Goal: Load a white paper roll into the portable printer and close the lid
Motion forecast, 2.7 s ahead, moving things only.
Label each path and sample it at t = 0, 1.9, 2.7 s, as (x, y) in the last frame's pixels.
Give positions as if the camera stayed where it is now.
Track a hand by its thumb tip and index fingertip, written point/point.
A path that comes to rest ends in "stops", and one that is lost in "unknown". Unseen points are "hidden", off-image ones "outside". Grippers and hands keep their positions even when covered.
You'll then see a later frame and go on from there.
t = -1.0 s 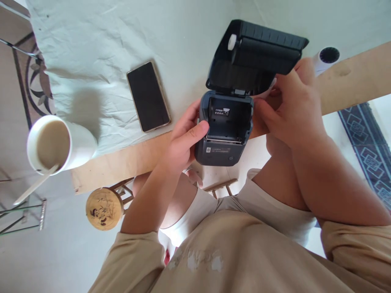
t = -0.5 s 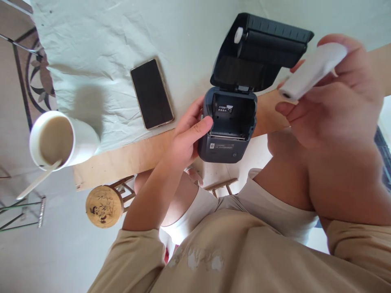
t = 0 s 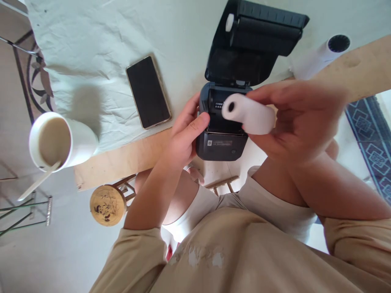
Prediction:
white paper roll with narrow core: (248, 113) (230, 147) (225, 145)
left hand: (208, 108)/(218, 93) (223, 145)/(209, 83) (199, 110)/(213, 82)

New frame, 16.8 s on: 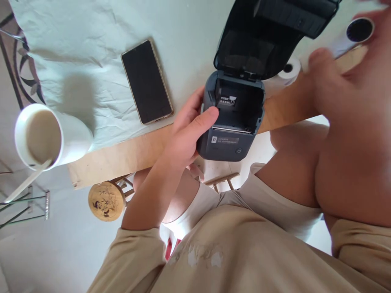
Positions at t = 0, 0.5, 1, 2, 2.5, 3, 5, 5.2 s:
black portable printer: (232, 114) (232, 115) (230, 118) (233, 116) (234, 116) (236, 114) (238, 117) (224, 109)
white paper roll with wide black core: (347, 39) (307, 67) (259, 99) (238, 117) (238, 123) (240, 144) (252, 149) (224, 140)
left hand: (216, 106)/(225, 89) (216, 100)/(228, 81) (216, 101)/(229, 84) (231, 131)/(215, 72) (231, 133)/(217, 73) (228, 144)/(218, 73) unknown

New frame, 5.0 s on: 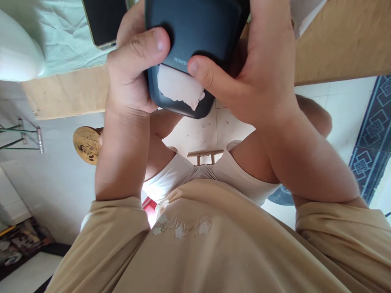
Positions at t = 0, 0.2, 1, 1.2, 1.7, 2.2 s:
right hand: (202, 58)/outside (202, 56)/outside (345, 39)/(229, 49) (258, 27)/outside (190, 66)/outside (200, 68)/outside

